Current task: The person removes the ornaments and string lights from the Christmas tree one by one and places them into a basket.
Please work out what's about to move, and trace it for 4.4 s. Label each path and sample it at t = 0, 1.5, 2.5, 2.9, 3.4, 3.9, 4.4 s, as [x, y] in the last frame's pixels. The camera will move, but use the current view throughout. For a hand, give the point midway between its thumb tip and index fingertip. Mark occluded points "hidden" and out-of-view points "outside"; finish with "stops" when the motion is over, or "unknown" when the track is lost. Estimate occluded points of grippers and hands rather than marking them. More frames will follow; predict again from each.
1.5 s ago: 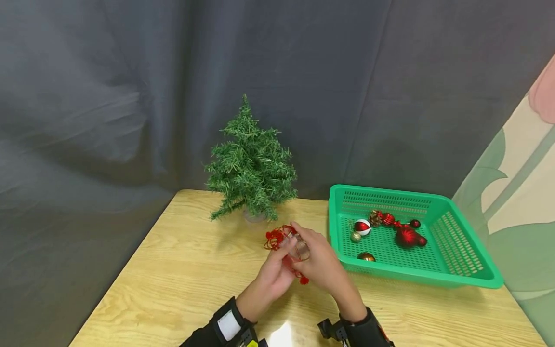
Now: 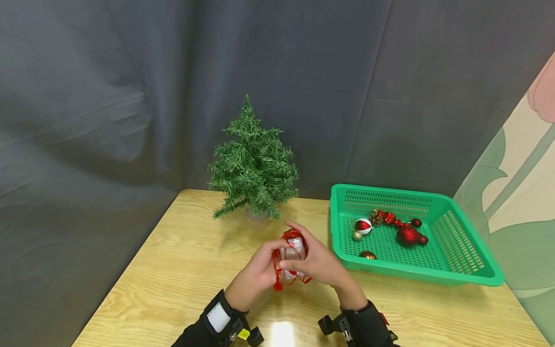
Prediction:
red string lights with clear holder: [291, 257] [286, 249] [300, 249] [306, 250] [309, 251] [313, 246] [306, 250]
left hand: [301, 242] [287, 222] [297, 233] [305, 242] [307, 247] [308, 241] [310, 238]
right hand: [289, 242] [283, 246] [295, 248] [304, 250] stops

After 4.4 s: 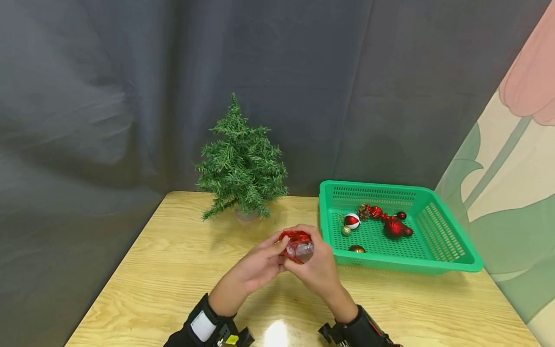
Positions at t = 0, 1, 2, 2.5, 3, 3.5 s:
red string lights with clear holder: [297, 247] [294, 256] [307, 244] [363, 221] [372, 237] hidden
left hand: [301, 236] [300, 248] [298, 237] [284, 235] [286, 268] unknown
right hand: [295, 243] [288, 254] [306, 239] [363, 222] [374, 240] unknown

